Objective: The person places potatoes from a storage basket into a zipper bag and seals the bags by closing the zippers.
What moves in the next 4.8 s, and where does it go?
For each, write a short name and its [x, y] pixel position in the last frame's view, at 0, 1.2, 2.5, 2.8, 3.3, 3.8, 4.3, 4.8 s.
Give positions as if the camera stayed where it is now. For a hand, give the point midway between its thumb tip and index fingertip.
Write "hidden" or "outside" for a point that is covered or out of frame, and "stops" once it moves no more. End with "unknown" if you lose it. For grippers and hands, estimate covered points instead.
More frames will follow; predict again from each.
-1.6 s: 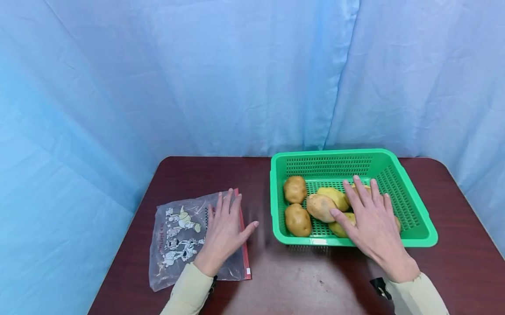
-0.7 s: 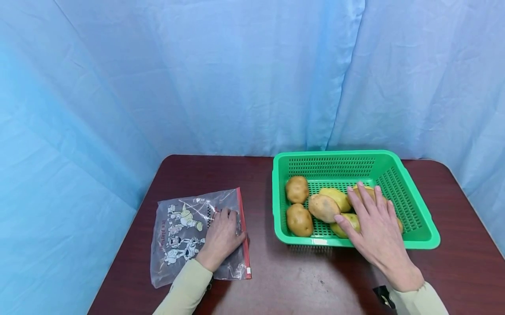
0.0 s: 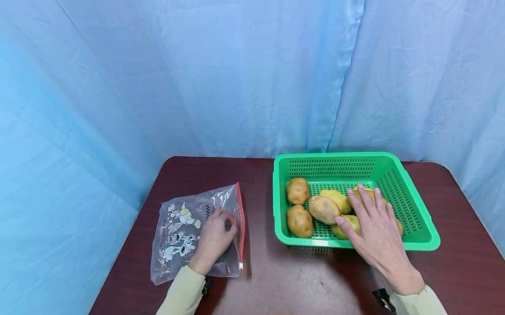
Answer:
clear zipper bag with red seal: [199, 234] [228, 219] [248, 220] [256, 218] [256, 214] [261, 214] [265, 218] [265, 220]
left hand: [237, 224] [256, 209] [269, 214] [257, 210] [236, 207] [250, 211] [266, 207] [274, 210]
right hand: [345, 204] [314, 189] [285, 190] [292, 190] [302, 189] [297, 192] [299, 196] [312, 190]

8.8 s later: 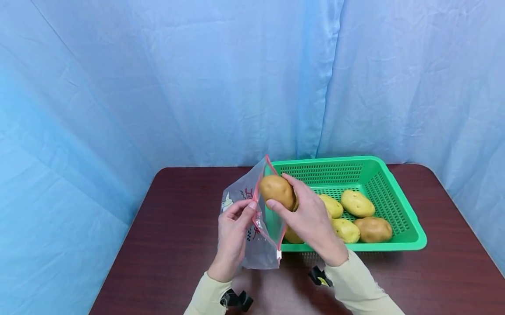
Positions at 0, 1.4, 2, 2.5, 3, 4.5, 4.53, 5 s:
pale tan potato: [314, 215] [314, 215] [314, 215] [314, 215] [315, 214] [316, 203] [317, 203] [306, 200]
left hand: [260, 202] [248, 207] [246, 206] [246, 206] [247, 206] [250, 206] stops
right hand: [279, 187] [284, 200] [309, 199] [312, 203] [312, 207] [318, 199] [318, 199] [310, 197]

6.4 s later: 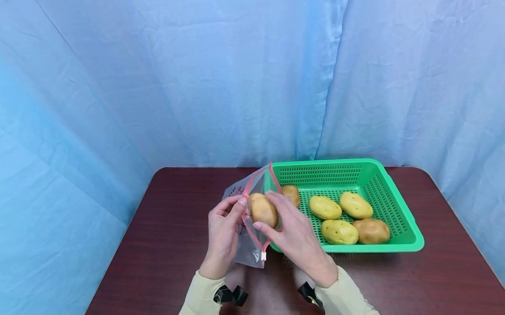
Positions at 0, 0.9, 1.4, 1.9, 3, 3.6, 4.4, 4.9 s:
pale tan potato: [263, 211] [240, 234] [242, 233] [241, 233] [240, 234] [240, 233] [241, 233] hidden
yellow potato with dark spots: [340, 232] [340, 232] [340, 232] [340, 232] [336, 229] [338, 228] [336, 212] hidden
right hand: [264, 208] [308, 206] [330, 207] [338, 211] [336, 224] [335, 226] [340, 209] unknown

